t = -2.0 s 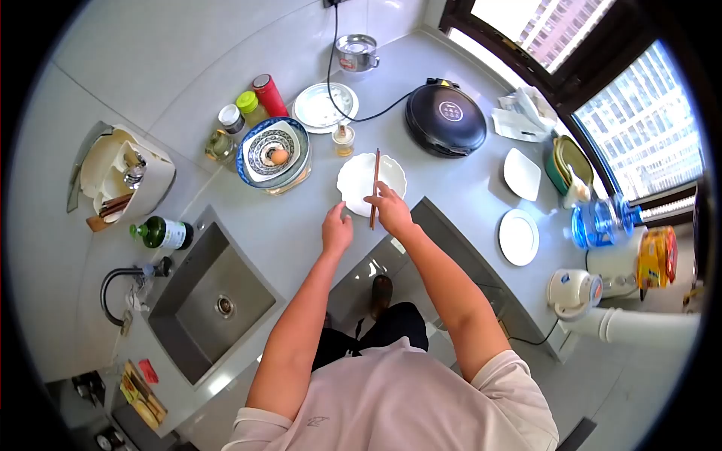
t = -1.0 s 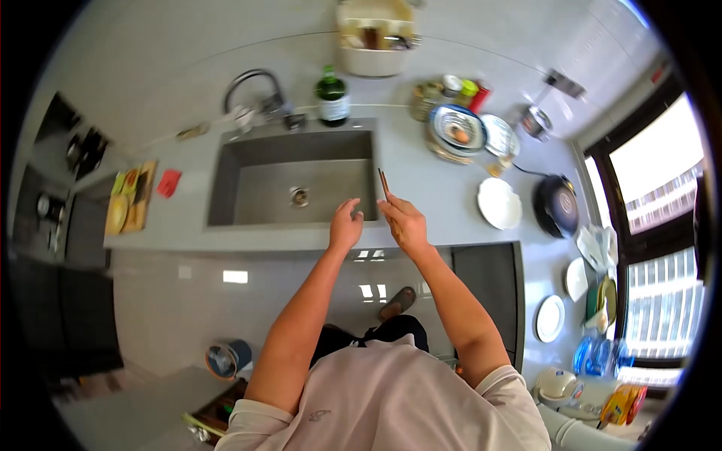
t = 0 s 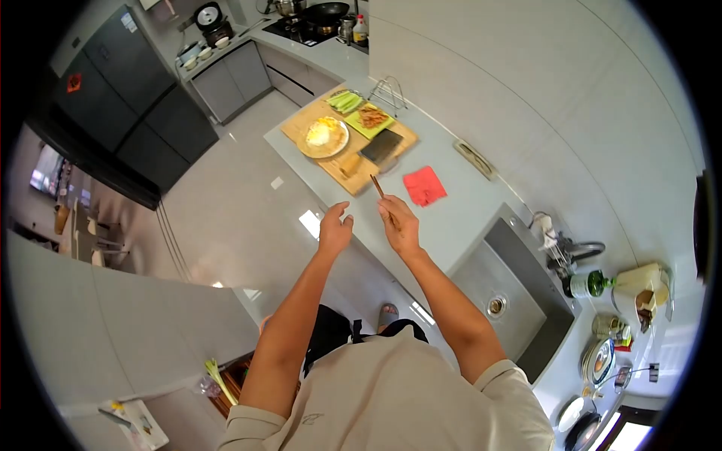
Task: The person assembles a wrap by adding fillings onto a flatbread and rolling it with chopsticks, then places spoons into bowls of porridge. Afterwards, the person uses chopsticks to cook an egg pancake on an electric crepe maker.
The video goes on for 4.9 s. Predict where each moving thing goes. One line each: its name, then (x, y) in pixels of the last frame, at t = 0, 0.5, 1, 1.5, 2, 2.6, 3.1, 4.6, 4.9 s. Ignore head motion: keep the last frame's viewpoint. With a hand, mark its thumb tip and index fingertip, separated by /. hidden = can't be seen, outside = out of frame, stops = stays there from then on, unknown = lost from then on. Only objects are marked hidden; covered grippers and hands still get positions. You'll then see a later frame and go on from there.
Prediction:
wooden chopsticks: (385, 202) (333, 141) (331, 121) (329, 121) (321, 114) (337, 109) (363, 101) (309, 109) (311, 112)
plate with flatbread and fried egg: (324, 138) (324, 138) (325, 143) (330, 152) (326, 139) (321, 131) stops
first portion of meat strips: hidden hidden hidden hidden hidden hidden (373, 112) (326, 119) (327, 121)
left hand: (350, 217)/(347, 203) (303, 150)/(303, 142) (300, 129)/(303, 124) (307, 132)/(309, 132) (301, 124)/(303, 123) (302, 111)/(306, 108) (338, 114)/(346, 111) (301, 118)/(306, 113) (300, 118)/(303, 116)
right hand: (380, 210)/(381, 203) (334, 144)/(334, 142) (330, 126)/(334, 125) (327, 123)/(332, 124) (320, 112)/(324, 116) (337, 107)/(341, 110) (363, 98)/(367, 102) (307, 109)/(312, 108) (310, 112)/(316, 111)

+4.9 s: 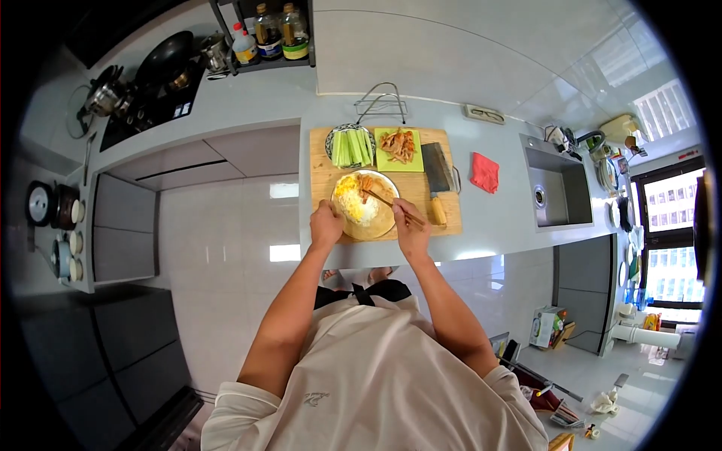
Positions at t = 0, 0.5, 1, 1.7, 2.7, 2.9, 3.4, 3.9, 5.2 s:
wooden chopsticks: (393, 206) (401, 203) (438, 168) (445, 150) (398, 235) (412, 224) (427, 164) (432, 167) (418, 252)
second portion of meat strips: hidden hidden hidden (415, 134) (368, 218) stops
left hand: (337, 214)/(333, 208) (347, 223)/(345, 224) (370, 198)/(365, 189) (384, 187)/(381, 180) (353, 223)/(352, 214) (361, 216)/(360, 206) (381, 192)/(379, 183) (377, 194)/(375, 183) (353, 230)/(354, 220)
right hand: (396, 208)/(397, 200) (404, 203)/(404, 195) (443, 168)/(444, 163) (445, 150)/(445, 143) (399, 238)/(400, 229) (413, 228)/(415, 218) (423, 165)/(425, 155) (427, 166)/(430, 155) (422, 254)/(423, 245)

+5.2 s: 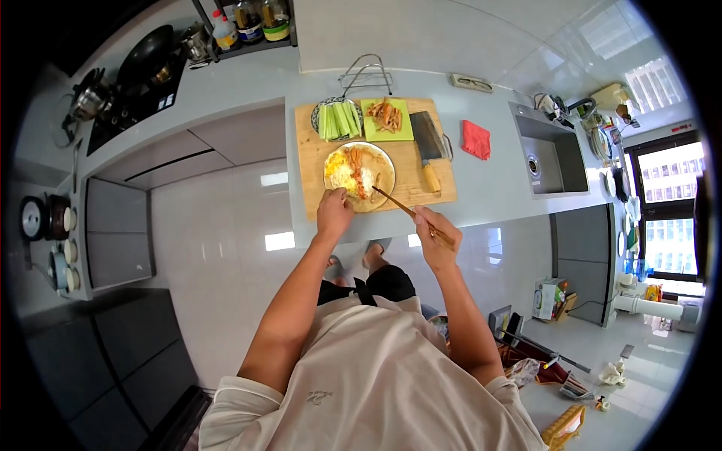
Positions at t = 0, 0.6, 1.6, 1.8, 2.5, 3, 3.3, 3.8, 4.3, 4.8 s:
wooden chopsticks: (414, 215) (404, 206) (405, 209) (400, 203) (413, 191) (423, 120) (422, 125) (428, 126) stops
left hand: (345, 202)/(345, 191) (345, 201)/(344, 191) (350, 197)/(348, 188) (349, 195)/(346, 187) (355, 187)/(353, 177) (372, 161)/(369, 152) (373, 157)/(371, 148) (371, 162)/(370, 155) (359, 174)/(358, 165) (363, 173)/(362, 165)
right hand: (418, 217)/(419, 207) (405, 205)/(406, 197) (414, 207)/(415, 201) (405, 204)/(406, 198) (416, 193)/(417, 190) (416, 115)/(419, 109) (418, 122)/(419, 115) (431, 122)/(431, 116) stops

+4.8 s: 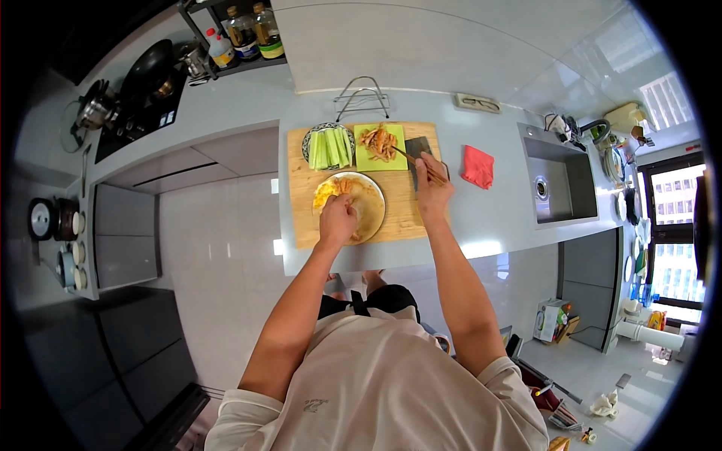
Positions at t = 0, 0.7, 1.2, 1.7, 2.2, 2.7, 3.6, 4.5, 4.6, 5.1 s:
wooden chopsticks: (419, 163) (415, 183) (385, 221) (385, 218) (390, 220) (388, 216) (382, 221) (381, 221) (384, 222) (398, 230)
third portion of meat strips: (386, 145) (382, 155) (354, 203) (351, 208) stops
left hand: (350, 208)/(349, 199) (340, 207)/(341, 197) (330, 219)/(333, 208) (337, 209)/(351, 194) (340, 205)/(351, 198) (334, 206)/(351, 196) (338, 201)/(350, 198) (339, 203)/(350, 199) (339, 204)/(349, 199) (334, 209)/(348, 200)
right hand: (420, 163)/(423, 155) (418, 184)/(419, 175) (387, 222)/(388, 213) (387, 219)/(387, 211) (393, 222)/(393, 215) (391, 217)/(392, 209) (382, 222)/(379, 212) (381, 229)/(378, 218) (385, 230)/(381, 219) (401, 232)/(402, 223)

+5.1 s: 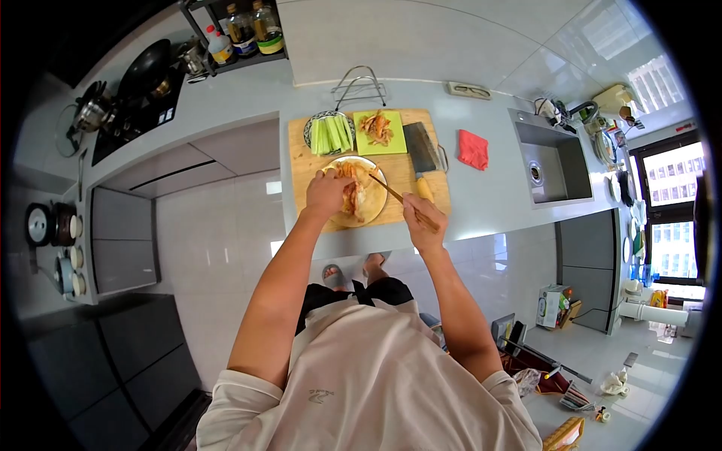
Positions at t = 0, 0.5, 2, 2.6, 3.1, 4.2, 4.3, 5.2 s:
wooden chopsticks: (404, 202) (397, 205) (387, 195) (371, 139) (370, 145) (369, 203) (371, 199) (363, 141)
pale cucumber stick: hidden hidden hidden (346, 126) (343, 124) (348, 179) stops
left hand: (338, 191)/(351, 181) (335, 203)/(356, 188) (331, 211)/(341, 198) (333, 170)/(340, 153) (333, 173)/(340, 157) (330, 204)/(341, 188) (328, 203)/(339, 187) (323, 170)/(328, 153)
right hand: (407, 204)/(407, 195) (401, 209)/(402, 201) (388, 196)/(389, 188) (366, 142)/(365, 134) (372, 152)/(366, 140) (373, 210)/(372, 200) (374, 206)/(373, 197) (363, 145)/(363, 135)

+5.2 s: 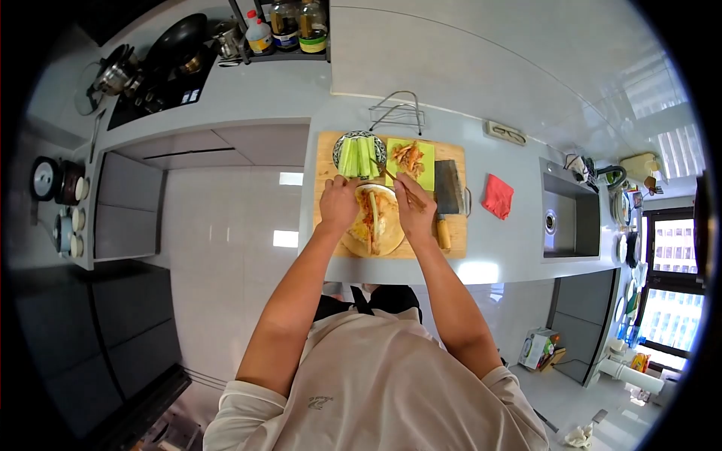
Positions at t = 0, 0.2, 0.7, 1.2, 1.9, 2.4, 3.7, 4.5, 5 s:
wooden chopsticks: (397, 182) (396, 182) (402, 187) (411, 217) (413, 270) (412, 261) (411, 204) (385, 262) (396, 256)
green cucumber stick: (371, 156) (371, 156) (374, 158) (379, 186) (381, 235) stops
green cucumber stick: hidden hidden hidden hidden (375, 163) (375, 163) (377, 168) (361, 219) (362, 214)
left hand: (348, 197)/(356, 180) (351, 197)/(359, 181) (349, 203)/(357, 188) (367, 225)/(372, 213) (374, 229)/(370, 226) (367, 231)/(373, 222) (359, 205)/(363, 191) (346, 230)/(356, 218) (355, 228)/(358, 221)
right hand: (396, 186)/(398, 175) (396, 186)/(397, 176) (402, 192)/(402, 181) (414, 223)/(415, 214) (417, 274)/(417, 266) (414, 266)/(416, 257) (412, 203)/(413, 194) (387, 266)/(388, 257) (399, 258)/(401, 250)

